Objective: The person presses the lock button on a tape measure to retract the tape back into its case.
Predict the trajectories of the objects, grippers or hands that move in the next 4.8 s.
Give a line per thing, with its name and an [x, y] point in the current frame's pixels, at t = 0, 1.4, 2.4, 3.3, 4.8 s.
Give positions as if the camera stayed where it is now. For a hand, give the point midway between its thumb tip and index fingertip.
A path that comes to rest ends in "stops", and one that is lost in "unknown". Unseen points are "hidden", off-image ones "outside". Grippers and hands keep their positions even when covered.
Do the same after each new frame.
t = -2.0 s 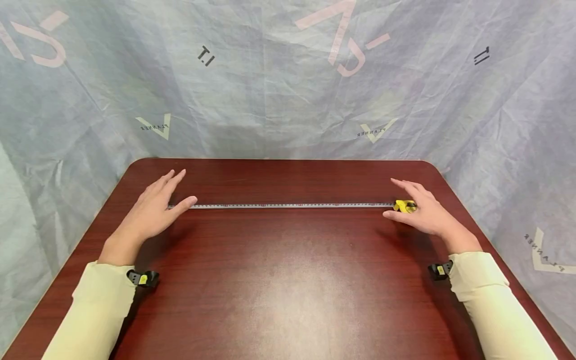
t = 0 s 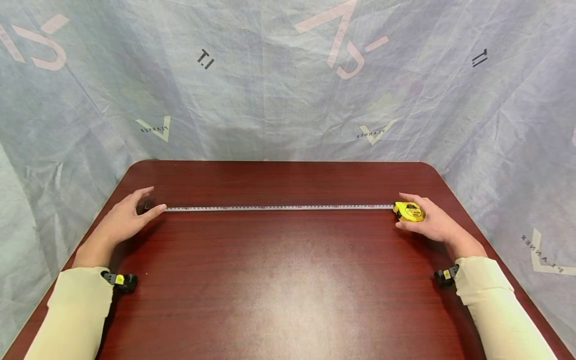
yellow tape measure: [409, 211] [411, 213] [422, 208] [433, 199] [433, 198]
left hand: [158, 197] [151, 206] [152, 202] [146, 192] [142, 187]
right hand: [401, 210] [404, 211] [413, 208] [424, 199] [423, 199]

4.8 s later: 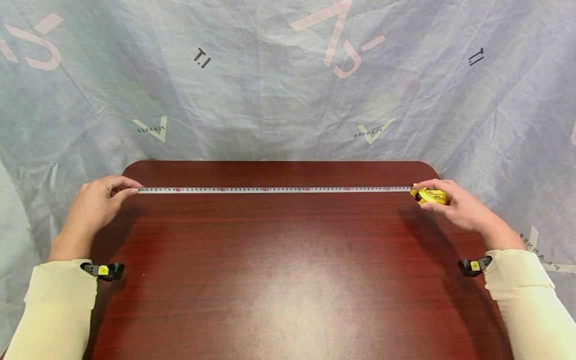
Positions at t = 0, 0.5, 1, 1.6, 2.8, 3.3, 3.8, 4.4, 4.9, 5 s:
yellow tape measure: [430, 197] [431, 197] [431, 197] [429, 198] [424, 199] [421, 199] [418, 197] [412, 197] [408, 197] [406, 197]
left hand: [138, 187] [138, 186] [137, 187] [137, 189] [139, 190] [141, 191] [144, 190] [150, 191] [154, 192] [155, 192]
right hand: [421, 198] [422, 201] [421, 204] [420, 208] [416, 197] [412, 197] [408, 196] [402, 196] [399, 197] [397, 197]

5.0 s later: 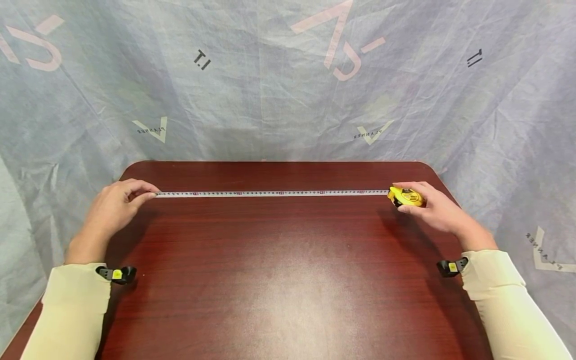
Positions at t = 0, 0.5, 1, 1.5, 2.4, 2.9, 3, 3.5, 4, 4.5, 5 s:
yellow tape measure: [407, 198] [401, 198] [396, 198] [393, 197] [387, 198] [385, 199] [384, 199] [380, 198] [378, 197] [375, 198] [372, 199]
left hand: [155, 194] [158, 193] [161, 195] [163, 194] [167, 194] [171, 193] [171, 193] [174, 193] [177, 193] stops
right hand: [398, 198] [393, 198] [387, 198] [384, 197] [378, 198] [376, 199] [376, 199] [372, 199] [369, 198] [366, 199] [363, 200]

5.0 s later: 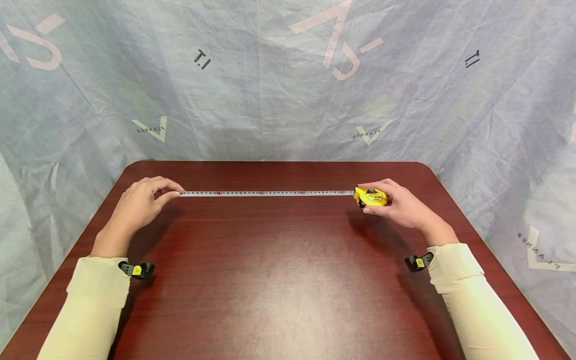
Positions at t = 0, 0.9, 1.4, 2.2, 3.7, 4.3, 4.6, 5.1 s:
yellow tape measure: [372, 198] [366, 197] [362, 196] [357, 195] [344, 197] [341, 196] [339, 197] [335, 197]
left hand: [180, 193] [186, 193] [187, 193] [192, 193] [203, 194] [206, 193] stops
right hand: [363, 199] [358, 198] [354, 197] [349, 197] [335, 200] [332, 200] [330, 199] [326, 200]

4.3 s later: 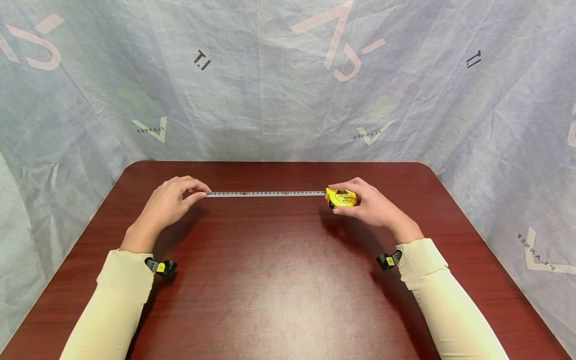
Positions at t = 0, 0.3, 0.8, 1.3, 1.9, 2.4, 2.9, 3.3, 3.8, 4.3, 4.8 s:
yellow tape measure: [342, 198] [340, 198] [336, 199] [331, 198] [325, 199] [322, 199] [319, 199] [316, 199] [315, 198] [313, 198] [310, 199]
left hand: [207, 195] [208, 195] [210, 195] [213, 195] [216, 195] [220, 195] [225, 195] [228, 195] [232, 195] [236, 195] [239, 195]
right hand: [333, 201] [331, 201] [327, 201] [322, 201] [316, 202] [312, 202] [308, 203] [306, 203] [305, 202] [303, 202] [300, 202]

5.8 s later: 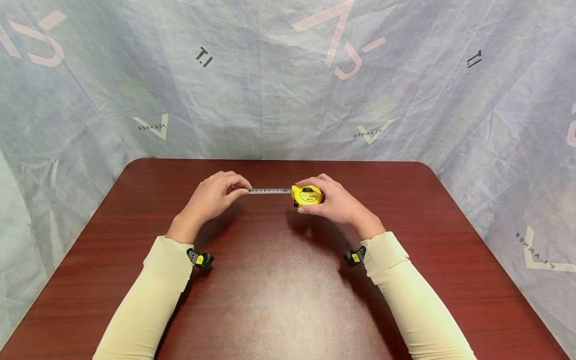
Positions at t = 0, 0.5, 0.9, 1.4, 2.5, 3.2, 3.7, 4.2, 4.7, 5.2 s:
yellow tape measure: [307, 196] [306, 196] [305, 195] [302, 196] [299, 196] [297, 197] [295, 196] [295, 196] [296, 196] [303, 196]
left hand: [249, 192] [253, 193] [257, 192] [262, 193] [268, 193] [271, 194] [274, 193] [275, 193] [275, 192] [270, 191]
right hand: [298, 200] [296, 200] [296, 200] [293, 200] [289, 199] [286, 201] [285, 200] [284, 200] [286, 200] [294, 200]

